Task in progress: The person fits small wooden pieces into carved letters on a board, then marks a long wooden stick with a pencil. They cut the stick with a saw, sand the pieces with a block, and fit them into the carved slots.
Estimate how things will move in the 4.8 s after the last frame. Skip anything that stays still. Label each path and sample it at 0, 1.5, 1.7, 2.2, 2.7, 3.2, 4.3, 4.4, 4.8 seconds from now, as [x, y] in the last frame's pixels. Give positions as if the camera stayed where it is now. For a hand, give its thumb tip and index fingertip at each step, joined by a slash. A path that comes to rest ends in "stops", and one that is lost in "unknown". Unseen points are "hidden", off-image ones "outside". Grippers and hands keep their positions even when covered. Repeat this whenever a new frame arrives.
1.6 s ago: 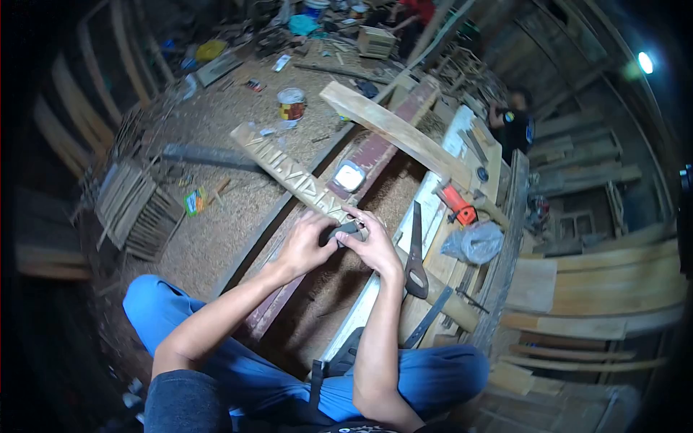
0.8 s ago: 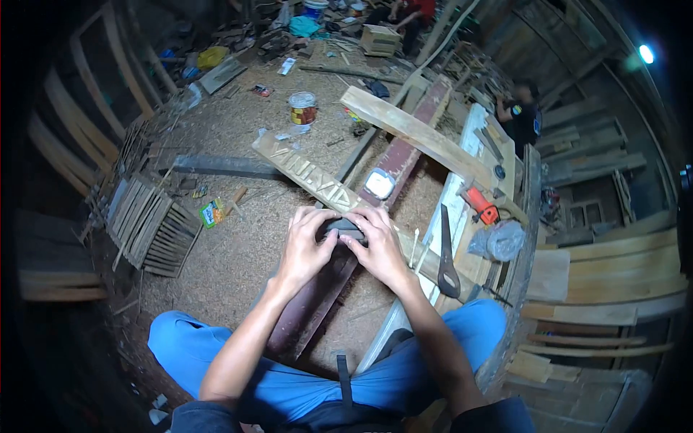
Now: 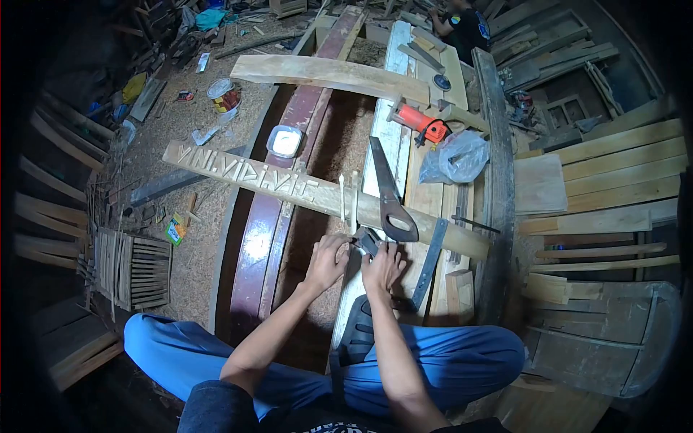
left hand: [345, 252]/[347, 236] [239, 233]/[233, 217] [235, 240]/[229, 226] [170, 238]/[164, 224] [124, 256]/[121, 245] [82, 269]/[78, 262] [62, 266]/[63, 262] [60, 258]/[60, 255] [56, 252]/[56, 248]
right hand: [369, 253]/[381, 243] [277, 192]/[282, 191] [274, 212]/[278, 206] [188, 222]/[190, 210] [136, 250]/[137, 238] [91, 251]/[91, 243] [65, 240]/[65, 235] [61, 229]/[62, 225] [61, 232]/[63, 225]

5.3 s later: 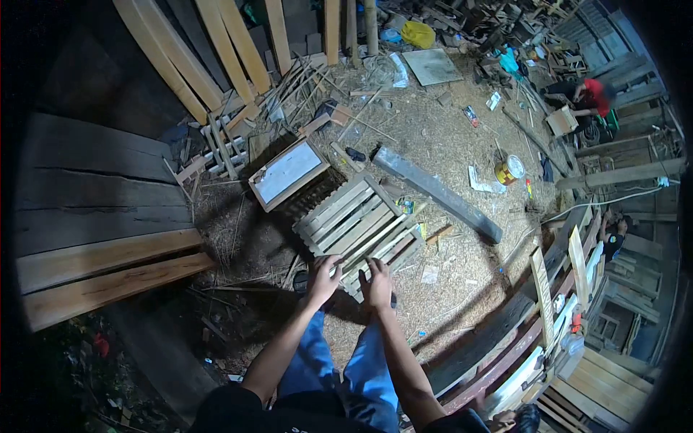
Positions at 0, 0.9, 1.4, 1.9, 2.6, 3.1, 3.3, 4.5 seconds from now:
long pale wooden stick: hidden hidden hidden hidden [395, 238] [396, 239] [397, 239] [474, 263]
long thin wooden strip: [374, 240] [357, 235] [348, 228] stops
long greyish wooden strip: [398, 227] [398, 227] [391, 221] [379, 223] stops
left hand: [340, 262]/[339, 254] [345, 245]/[347, 235] [339, 236]/[340, 230] [356, 247]/[357, 241] [347, 251]/[350, 241] [360, 254]/[363, 245] [360, 251]/[364, 241] [446, 267]/[452, 262]
right hand: [362, 269]/[367, 253] [373, 245]/[380, 225] [367, 241]/[372, 223] [360, 244]/[367, 225] [376, 251]/[393, 241] [383, 254]/[397, 242] [385, 252]/[398, 241] [472, 270]/[478, 262]

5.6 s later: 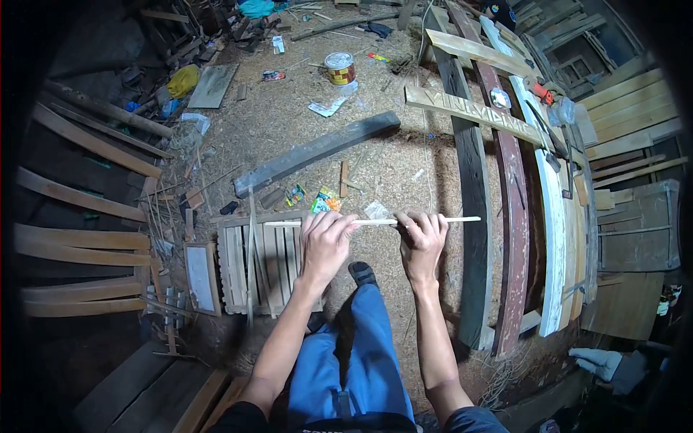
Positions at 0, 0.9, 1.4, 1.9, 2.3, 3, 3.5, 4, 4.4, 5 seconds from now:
long pale wooden stick: [374, 222] [293, 269] [284, 271] [277, 266] [284, 263] hidden hidden hidden hidden hidden
left hand: [354, 225]/[353, 216] [282, 269]/[279, 271] [275, 273]/[273, 267] [274, 270]/[271, 266] [282, 271]/[279, 266] [399, 264]/[397, 252] [543, 236]/[543, 225] [549, 172]/[549, 165] [543, 149]/[544, 143] [531, 166]/[529, 159]
right hand: [402, 225]/[399, 211] [320, 268]/[315, 268] [310, 270]/[313, 263] [292, 266]/[291, 250] [298, 275]/[297, 264] [425, 256]/[425, 247] [554, 241]/[558, 231] [560, 190]/[561, 183] [556, 159]/[557, 152] [539, 175]/[540, 165]

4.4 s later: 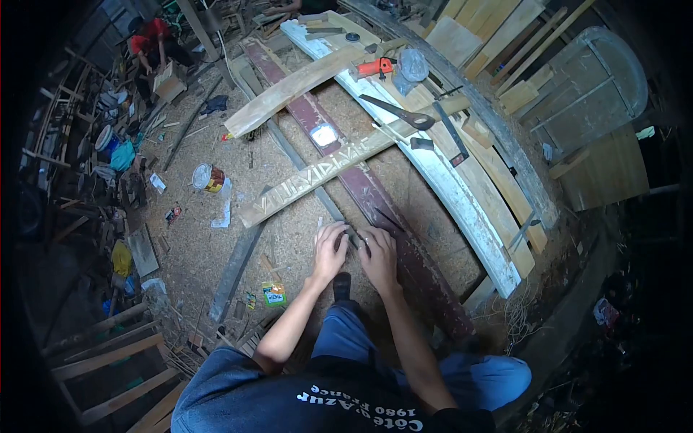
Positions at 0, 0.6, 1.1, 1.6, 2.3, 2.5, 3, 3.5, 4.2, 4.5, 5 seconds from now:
dark pencil: [390, 220] [390, 220] [390, 220] [423, 173] [456, 158] [457, 158] [442, 153] [412, 135] [412, 120] [398, 115] [398, 123]
left hand: [347, 235]/[347, 225] [356, 239]/[352, 232] [391, 229]/[387, 224] [408, 207]/[404, 199] [445, 167]/[441, 157] [445, 166]/[442, 156] [430, 161]/[426, 151] [399, 141]/[393, 134] [388, 133]/[382, 130] [393, 137]/[387, 135] [392, 141]/[387, 139]
right hand: [362, 241]/[363, 228] [376, 231]/[373, 219] [393, 227]/[389, 217] [422, 190]/[420, 180] [451, 169]/[446, 160] [454, 169]/[448, 160] [441, 167]/[437, 158] [409, 143]/[408, 138] [408, 130]/[406, 125] [402, 127]/[396, 118] [396, 134]/[395, 128]

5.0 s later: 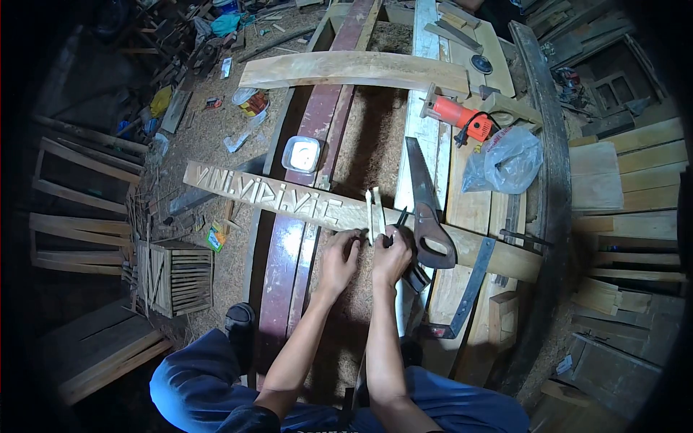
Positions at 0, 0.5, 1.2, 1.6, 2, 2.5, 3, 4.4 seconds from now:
dark pencil: [400, 222] [408, 218] [427, 201] [405, 184] [365, 204] [361, 211] [362, 211] [400, 220]
short flat wooden stick: [379, 212] [388, 212] [404, 205] [383, 229] [339, 218] [327, 211] [332, 251] [354, 253]
left hand: [356, 241]/[356, 230] [363, 237]/[362, 228] [400, 233]/[398, 214] [383, 222]/[374, 205] [317, 208]/[319, 198] [302, 214]/[303, 194] [317, 221]/[315, 203] [351, 221]/[351, 204]
right hand: [382, 233]/[390, 225] [388, 227]/[397, 219] [420, 213]/[425, 204] [412, 210]/[408, 195] [331, 229]/[334, 216] [306, 227]/[314, 219] [317, 231]/[322, 214] [390, 236]/[395, 223]

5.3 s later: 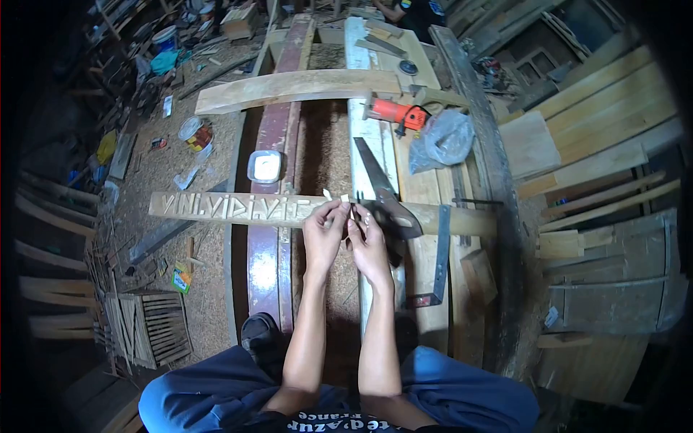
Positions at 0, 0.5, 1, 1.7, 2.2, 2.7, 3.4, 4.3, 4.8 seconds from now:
dark sanding block: [393, 254] [393, 254] [392, 257] [298, 185] [211, 152] [273, 154] [262, 141] [265, 143] [267, 145]
dark pencil: [358, 201] [359, 217] stops
short flat wooden stick: [346, 212] [440, 228] [429, 236] [324, 153] [194, 115] [388, 184] [326, 109] [336, 167] [417, 180]
left hand: [343, 203]/[341, 200] [402, 256]/[396, 241] [382, 270]/[396, 249] [275, 183]/[278, 159] [166, 141]/[178, 105] [266, 142]/[244, 115] [237, 118]/[238, 108] unknown
right hand: [350, 214]/[350, 206] [437, 232]/[433, 231] [431, 238]/[431, 236] [335, 160]/[339, 131] [194, 106]/[210, 95] [305, 170]/[290, 150] [332, 121]/[332, 109] [354, 147]/[317, 116] [341, 130]/[345, 136]

